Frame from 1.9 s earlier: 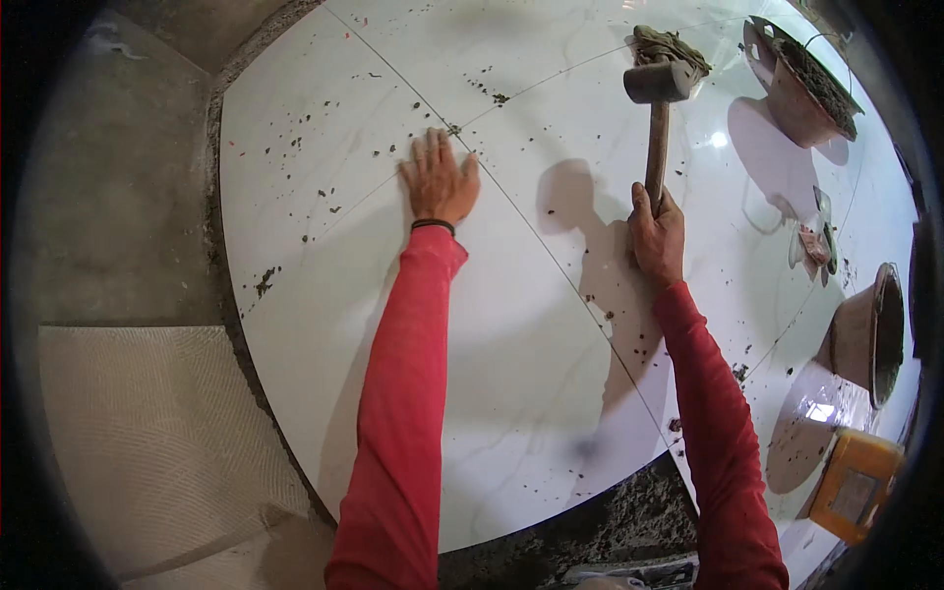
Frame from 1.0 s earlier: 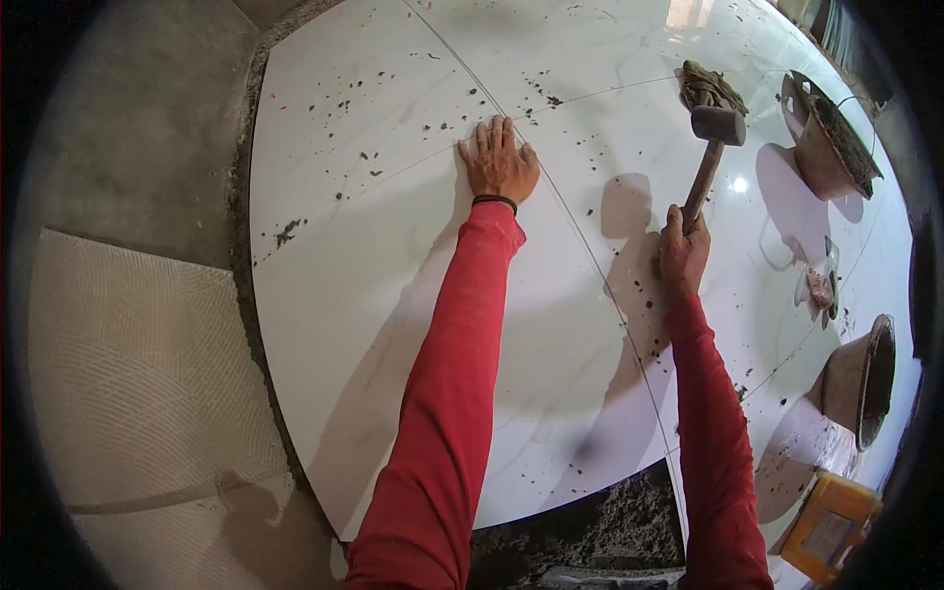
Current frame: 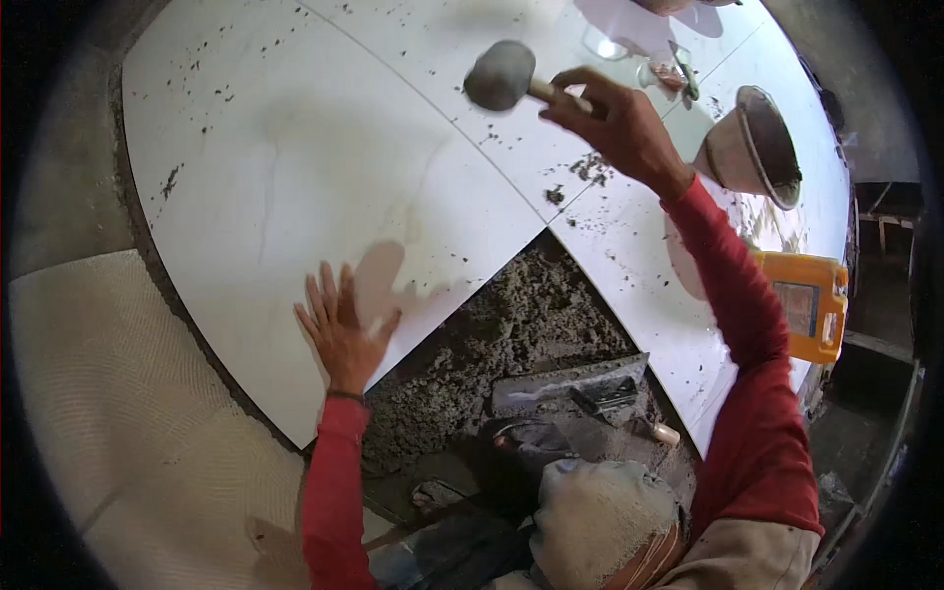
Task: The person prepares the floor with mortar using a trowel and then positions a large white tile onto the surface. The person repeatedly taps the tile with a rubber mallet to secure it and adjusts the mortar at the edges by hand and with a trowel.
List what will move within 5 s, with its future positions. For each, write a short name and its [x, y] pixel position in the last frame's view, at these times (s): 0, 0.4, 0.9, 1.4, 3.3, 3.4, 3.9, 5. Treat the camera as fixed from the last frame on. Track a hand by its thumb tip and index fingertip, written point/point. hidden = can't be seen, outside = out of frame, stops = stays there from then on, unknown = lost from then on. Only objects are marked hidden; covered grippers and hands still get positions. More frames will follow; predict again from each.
rubber mallet with wooden handle: [534, 88] [601, 277] [591, 274] [569, 272] [514, 378] [504, 375] [664, 350] [606, 351]
left hand: [393, 311]/[347, 266] [406, 349]/[370, 304] [412, 346]/[378, 302] [405, 349]/[370, 307] [605, 455]/[614, 439] [587, 469]/[598, 452] [491, 350]/[469, 313] [406, 325]/[391, 285]
right hand: [557, 115]/[560, 89] [616, 269]/[616, 263] [601, 290]/[602, 289] [595, 278]/[595, 275] [532, 424]/[550, 384] [518, 436]/[526, 382] [706, 370]/[689, 356] [644, 355]/[637, 354]

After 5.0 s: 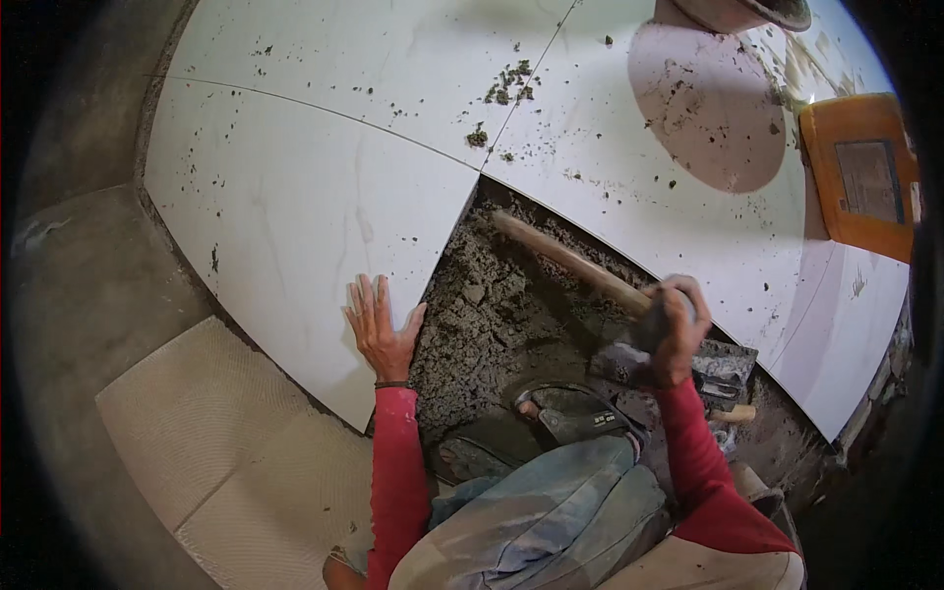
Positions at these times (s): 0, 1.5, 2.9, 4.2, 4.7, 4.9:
rubber mallet with wooden handle: [619, 292] [588, 287] [607, 268] [437, 221] [324, 168] [247, 184]
right hand: [670, 290]/[665, 288] [641, 300]/[638, 293] [663, 275]/[658, 269] [450, 258]/[464, 237] [353, 195]/[365, 179] [291, 220]/[299, 203]

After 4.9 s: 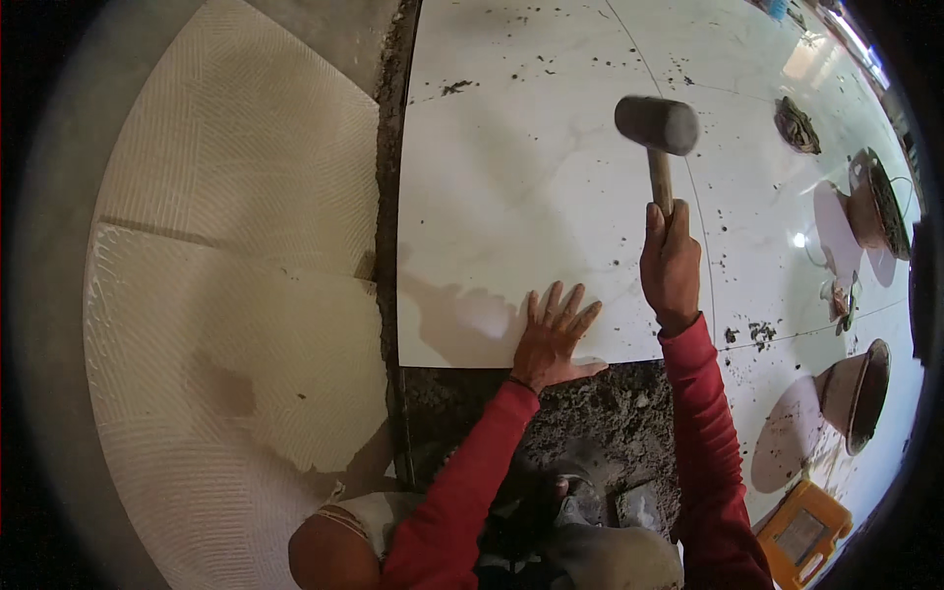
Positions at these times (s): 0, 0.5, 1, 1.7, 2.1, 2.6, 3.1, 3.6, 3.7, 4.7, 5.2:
rubber mallet with wooden handle: [658, 156] [549, 138] [508, 73] [575, 93] [599, 175] [616, 192] [609, 223] [640, 296] [635, 278] [618, 268] [621, 267]
left hand: [601, 366]/[599, 302] [612, 362]/[609, 296] [606, 365]/[599, 301] [502, 151]/[476, 125] [499, 113]/[471, 89] [499, 124]/[472, 103] [488, 125]/[469, 101] [594, 119]/[584, 88] unknown
right hand: [643, 219]/[660, 221] [563, 178]/[581, 176] [509, 123]/[528, 120] [587, 142]/[600, 143] [611, 211]/[625, 217] [578, 187]/[586, 200] [610, 236]/[614, 245] [618, 257]/[626, 269] [623, 263]/[630, 276] [626, 263]/[629, 269] [627, 250]/[634, 271]

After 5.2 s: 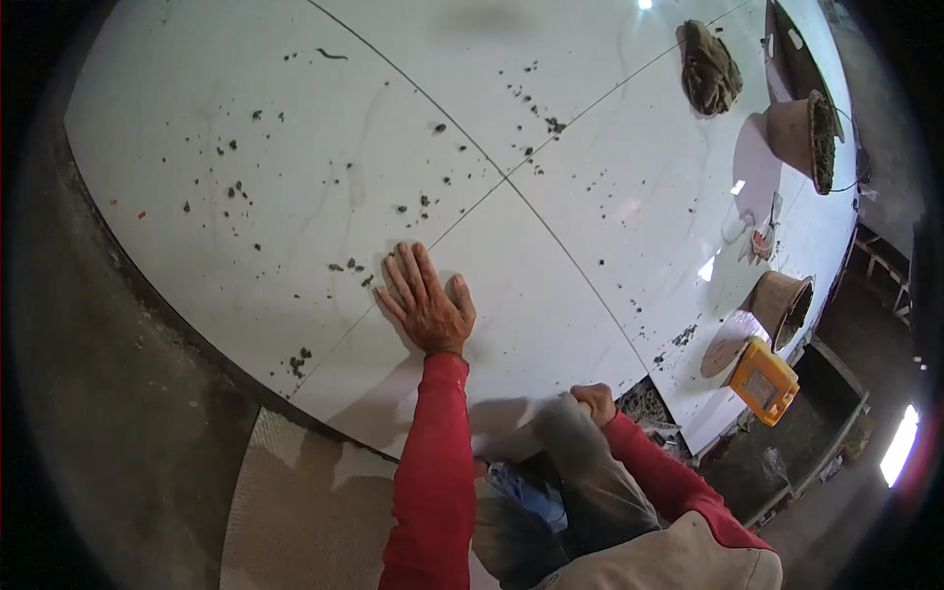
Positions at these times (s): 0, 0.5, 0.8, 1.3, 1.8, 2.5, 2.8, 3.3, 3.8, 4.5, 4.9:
rubber mallet with wooden handle: [569, 425] [571, 448] [565, 395] [546, 361] [575, 383] [629, 394] [564, 335] [575, 345] [572, 382] [569, 412] [521, 357]
right hand: [564, 401]/[575, 404] [567, 401]/[577, 399] [565, 377]/[573, 384] [566, 387]/[571, 390] [584, 385]/[588, 385] [569, 379]/[574, 376] [558, 359]/[564, 365] [545, 359]/[544, 357] [532, 382]/[538, 381] [514, 391]/[518, 391] [508, 375]/[511, 374]

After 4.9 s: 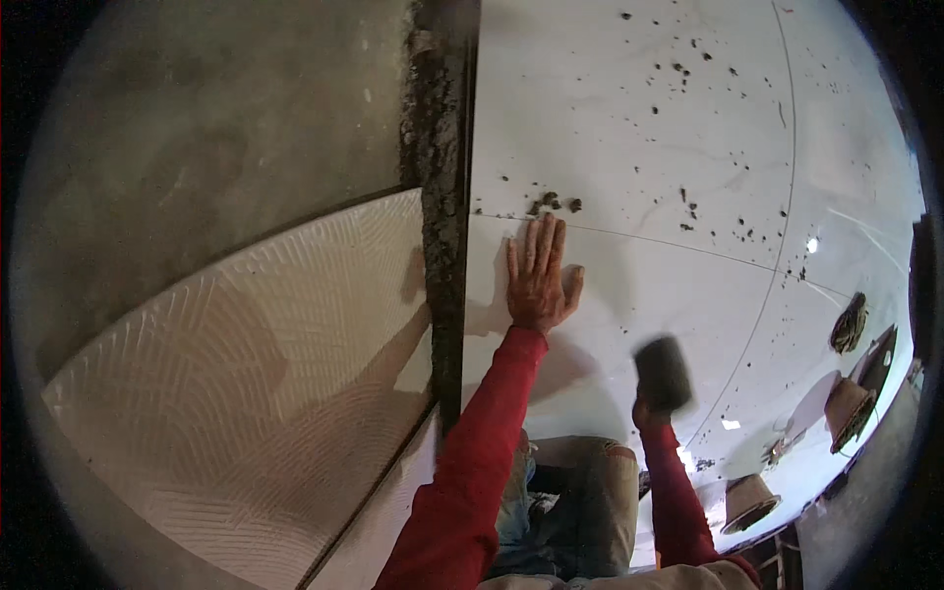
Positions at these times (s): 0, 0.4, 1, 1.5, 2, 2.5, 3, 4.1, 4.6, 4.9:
rubber mallet with wooden handle: [662, 378] [639, 337] [668, 391] [680, 364] [663, 397] [669, 398] [660, 432] [648, 399] [670, 408] [720, 483]
left hand: [580, 264]/[559, 217] [586, 261]/[571, 215] [579, 264]/[567, 218] [557, 254]/[538, 211] [558, 250]/[540, 207] [558, 255]/[535, 213] [519, 229]/[478, 204] [673, 290]/[674, 244] [626, 364]/[634, 338] [606, 380]/[613, 359]
right hand: [638, 382]/[639, 384] [641, 383]/[639, 372] [629, 388]/[631, 381] [638, 372]/[637, 369] [623, 388]/[625, 379] [636, 383]/[635, 366] [629, 403]/[628, 408] [639, 435]/[642, 433] [653, 439]/[654, 440] [672, 501]/[686, 501]

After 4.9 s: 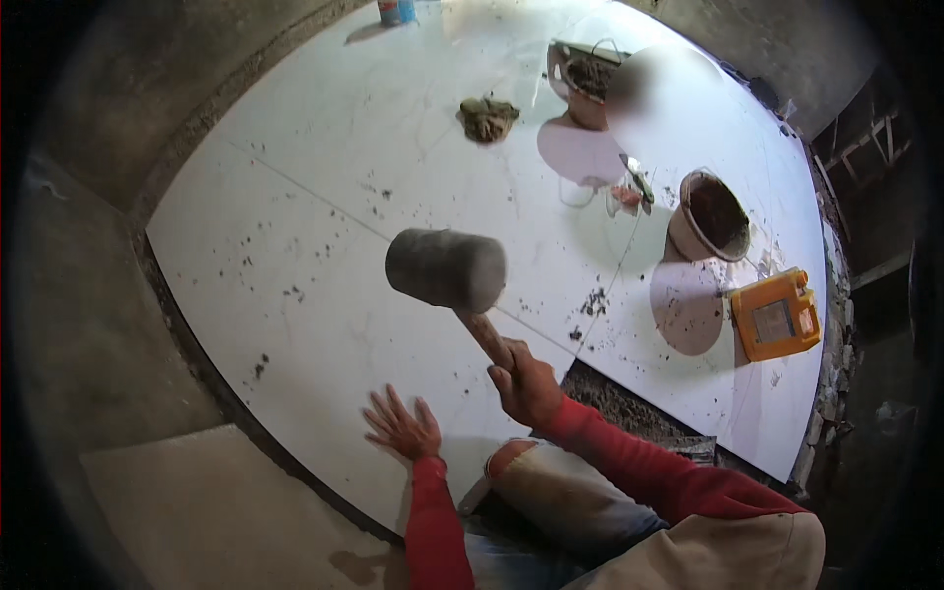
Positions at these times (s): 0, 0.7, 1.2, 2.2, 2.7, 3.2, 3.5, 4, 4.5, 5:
rubber mallet with wooden handle: [466, 302] [488, 352] [446, 368] [423, 397] [446, 408] [431, 343] [443, 302] [427, 323] [435, 362] [440, 370]
left hand: [418, 402]/[388, 389] [418, 389]/[388, 376] [393, 377]/[370, 362] [506, 468]/[442, 465] [450, 546]/[431, 548] [452, 544]/[448, 546] [449, 547]/[441, 550] outside [512, 571]/[507, 572] [511, 575]/[512, 573]
right hand: [484, 368]/[497, 348] [506, 395]/[518, 384] [491, 402]/[501, 388] [479, 416]/[482, 402] [500, 431]/[507, 424] [490, 363]/[490, 354] [504, 325]/[504, 312] [483, 336]/[468, 314] [479, 378]/[492, 364] [483, 385]/[505, 372]

